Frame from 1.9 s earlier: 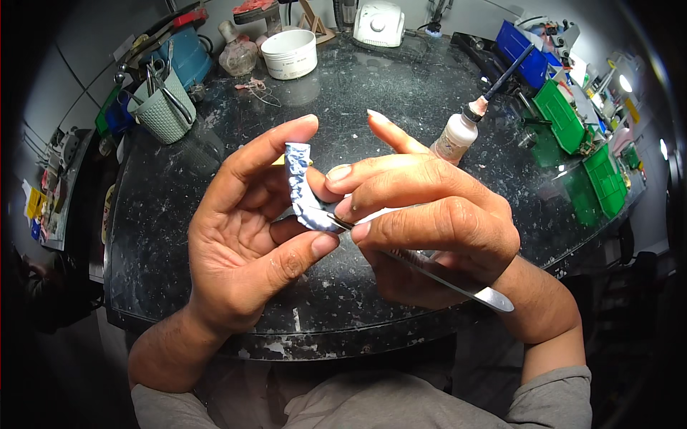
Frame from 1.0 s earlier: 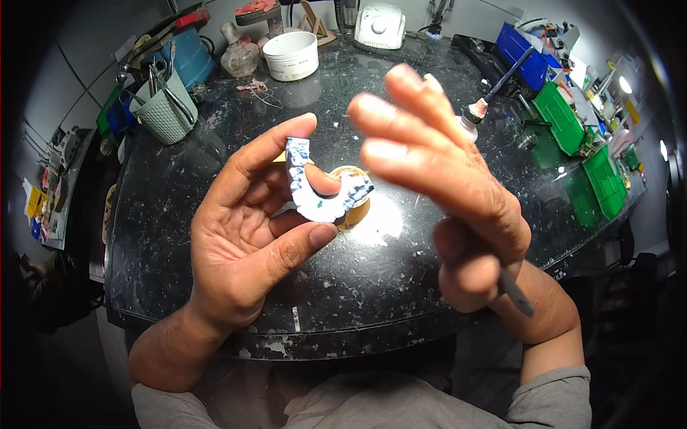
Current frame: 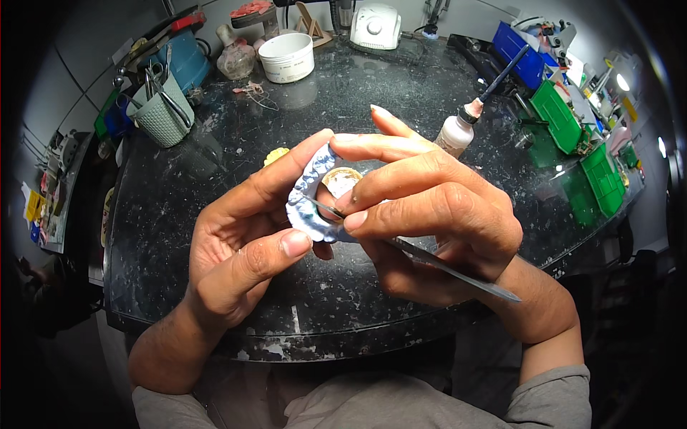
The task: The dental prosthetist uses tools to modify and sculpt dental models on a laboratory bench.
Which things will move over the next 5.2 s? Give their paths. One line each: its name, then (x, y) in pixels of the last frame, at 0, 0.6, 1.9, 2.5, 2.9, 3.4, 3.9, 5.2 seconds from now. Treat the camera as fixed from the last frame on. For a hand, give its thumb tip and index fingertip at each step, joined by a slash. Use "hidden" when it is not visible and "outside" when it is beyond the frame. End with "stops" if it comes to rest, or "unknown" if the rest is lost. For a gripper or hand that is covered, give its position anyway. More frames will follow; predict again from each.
light blue dental arch model: (303, 208) (305, 211) (301, 193) (312, 207) (305, 197) (304, 194) (315, 205) (292, 169)
metal scalpel: (413, 251) (411, 247) (418, 247) (422, 244) (427, 237) (424, 240) (492, 226) (434, 197)
left hand: (301, 245)/(315, 143) (306, 248)/(314, 143) (310, 245)/(309, 138) (321, 244)/(310, 136) (317, 240)/(304, 135) (317, 243)/(308, 138) (317, 233)/(314, 135) (238, 157)/(312, 152)
right hand: (363, 224)/(363, 225) (366, 230)/(358, 228) (372, 246)/(369, 239) (374, 224)/(366, 226) (382, 225)/(376, 227) (377, 226)/(371, 228) (461, 244)/(387, 163) (376, 181)/(373, 135)

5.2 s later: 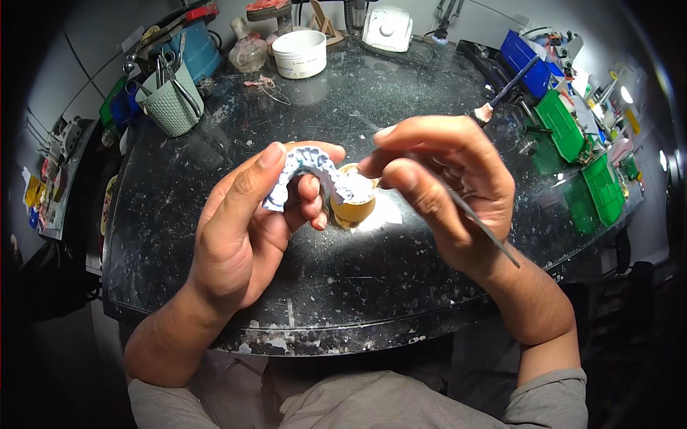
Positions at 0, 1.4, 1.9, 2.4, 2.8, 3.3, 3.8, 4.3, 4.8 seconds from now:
light blue dental arch model: (309, 161) (329, 150) (327, 155) (327, 150) (327, 151) (325, 151) (329, 153) (311, 130) (293, 123)
metal scalpel: (449, 193) (426, 192) (427, 189) (431, 187) (431, 187) (433, 188) (435, 190) (429, 175) (414, 165)
left hand: (257, 145)/(328, 145) (289, 171)/(316, 128) (293, 180)/(322, 139) (283, 169)/(319, 141) (298, 193)/(316, 133) (283, 179)/(317, 145) (269, 166)/(320, 147) (270, 159)/(293, 121) (269, 148)/(279, 111)
right hand: (394, 176)/(393, 131) (371, 199)/(378, 164) (374, 199)/(382, 166) (376, 193)/(387, 166) (375, 191)/(385, 166) (377, 190)/(387, 168) (379, 203)/(394, 168) (379, 172)/(384, 137) (385, 156)/(378, 130)

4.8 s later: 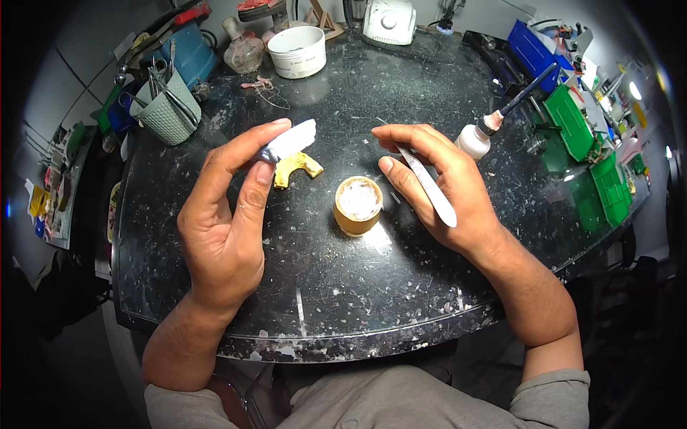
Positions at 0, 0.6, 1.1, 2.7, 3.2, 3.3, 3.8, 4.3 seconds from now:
metal scalpel: (419, 174) (408, 179) (406, 178) (405, 177) (405, 178) (405, 178) (406, 179) (443, 160)
left hand: (266, 167)/(274, 128) (275, 175)/(281, 133) (273, 171)/(286, 137) (253, 156)/(276, 137) (251, 163)/(280, 136) (250, 164)/(279, 137) (248, 164)/(283, 139) (240, 167)/(284, 146)
right hand: (388, 166)/(381, 137) (388, 176)/(385, 147) (387, 177)/(386, 146) (387, 183)/(389, 144) unknown

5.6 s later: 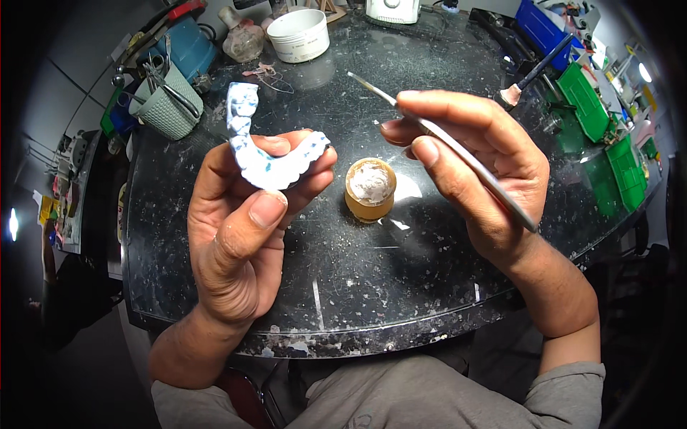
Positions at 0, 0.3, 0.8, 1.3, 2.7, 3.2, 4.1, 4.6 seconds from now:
light blue dental arch model: (263, 169) (259, 172) (286, 160) (323, 184) (287, 193) (295, 203) (279, 157) (325, 190)
metal scalpel: (451, 144) (464, 142) (450, 121) (449, 120) (436, 211) (435, 239) (455, 146) (453, 134)
left hand: (265, 198)/(270, 131) (266, 203)/(262, 132) (279, 173)/(296, 142) (323, 196)/(321, 174) (286, 219)/(289, 152) (308, 238)/(296, 168) (282, 165)/(282, 146) (326, 203)/(324, 176)
right hand: (428, 153)/(412, 94) (433, 144)/(419, 111) (424, 121)/(393, 136) (423, 127)/(399, 155) (404, 244)/(410, 196) (404, 242)/(418, 228) (413, 147)/(415, 124) (407, 137)/(410, 160)

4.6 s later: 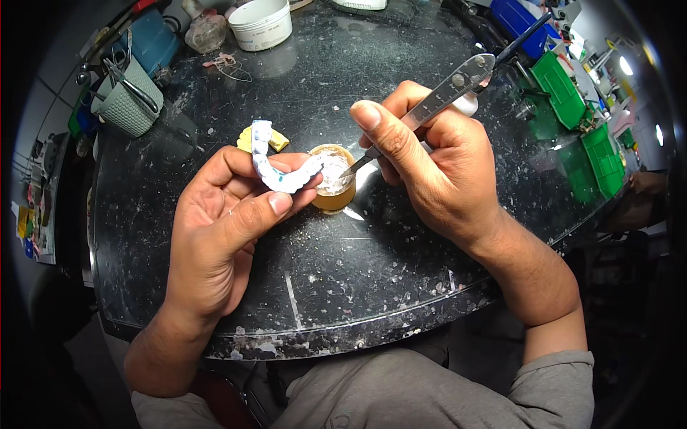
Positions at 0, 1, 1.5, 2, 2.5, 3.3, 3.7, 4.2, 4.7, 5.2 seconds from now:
light blue dental arch model: (279, 179) (241, 180) (245, 191) (244, 194) (244, 191) (243, 191) (248, 192) (255, 197) (258, 198) (261, 202)
metal scalpel: (419, 114) (402, 222) (406, 225) (409, 226) (414, 227) (416, 222) (416, 219) (416, 227) stops
left hand: (279, 193)/(278, 164) (238, 203)/(246, 143) (253, 220)/(247, 155) (257, 224)/(240, 157) (252, 218)/(244, 155) (248, 220)/(241, 159) (265, 223)/(234, 165) (269, 244)/(239, 180) (273, 242)/(239, 181) (276, 247)/(241, 186)
right hand: (366, 118)/(371, 144) (359, 232)/(368, 199) (363, 224)/(378, 199) (369, 230)/(376, 207) (371, 229)/(380, 204) (376, 228)/(384, 198) (378, 224)/(381, 191) (373, 227)/(384, 201) stops

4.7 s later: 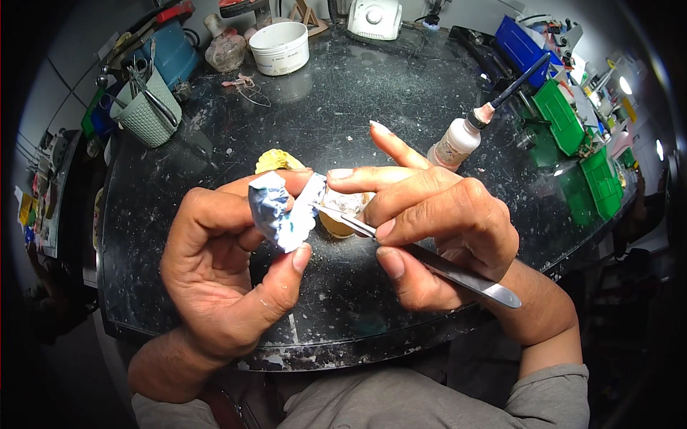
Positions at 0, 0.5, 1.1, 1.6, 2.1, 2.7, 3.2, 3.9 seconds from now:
light blue dental arch model: (284, 223) (287, 226) (277, 222) (272, 201) (279, 220) (300, 252) (299, 254) (225, 142)
metal scalpel: (419, 253) (420, 252) (424, 249) (432, 244) (426, 238) (417, 264) (414, 269) (446, 194)
left hand: (295, 262)/(269, 207) (297, 266)/(271, 211) (291, 247)/(264, 190) (265, 223)/(250, 123) (240, 221)/(294, 154) (287, 284)/(308, 162) (281, 284)/(308, 161) (192, 138)/(233, 130)
right hand: (382, 256)/(394, 230) (383, 256)/(394, 230) (395, 253)/(403, 229) (407, 252)/(423, 215) (401, 251)/(417, 220) (385, 265)/(393, 252) (382, 275)/(404, 260) (398, 164)/(410, 176)

